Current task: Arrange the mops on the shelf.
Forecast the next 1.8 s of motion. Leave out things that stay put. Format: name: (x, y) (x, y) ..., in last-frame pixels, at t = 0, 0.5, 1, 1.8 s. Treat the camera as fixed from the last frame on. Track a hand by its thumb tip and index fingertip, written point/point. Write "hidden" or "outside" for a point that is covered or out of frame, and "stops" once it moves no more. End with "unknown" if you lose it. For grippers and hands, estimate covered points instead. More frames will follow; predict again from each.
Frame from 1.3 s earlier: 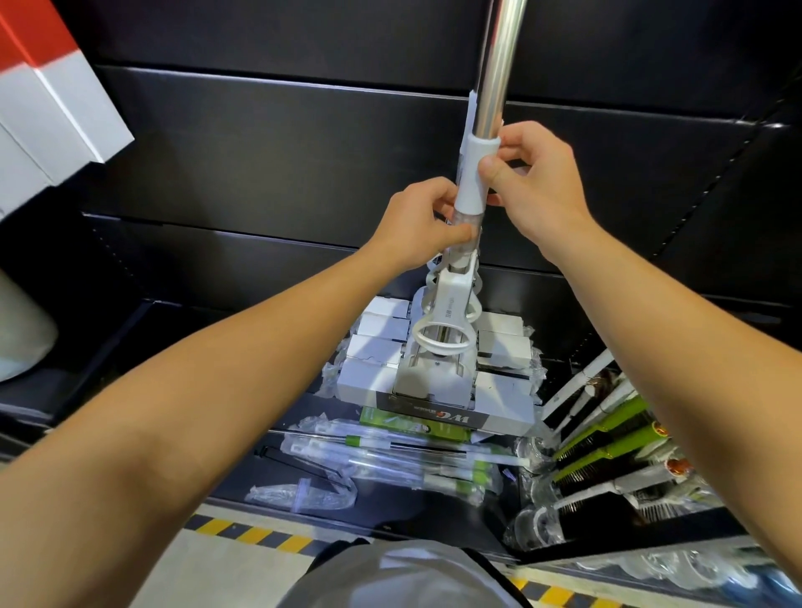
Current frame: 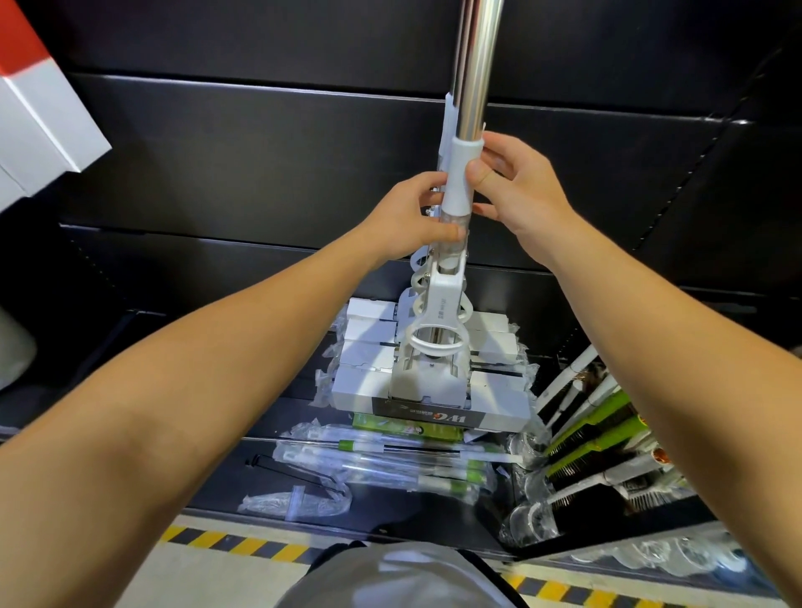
left hand: (462, 233)/(455, 182) (461, 234)/(453, 180) (462, 239)/(455, 167) (448, 237)/(446, 168)
right hand: (470, 165)/(472, 132) (464, 167)/(472, 135) (453, 164)/(455, 153) (448, 163)/(441, 162)

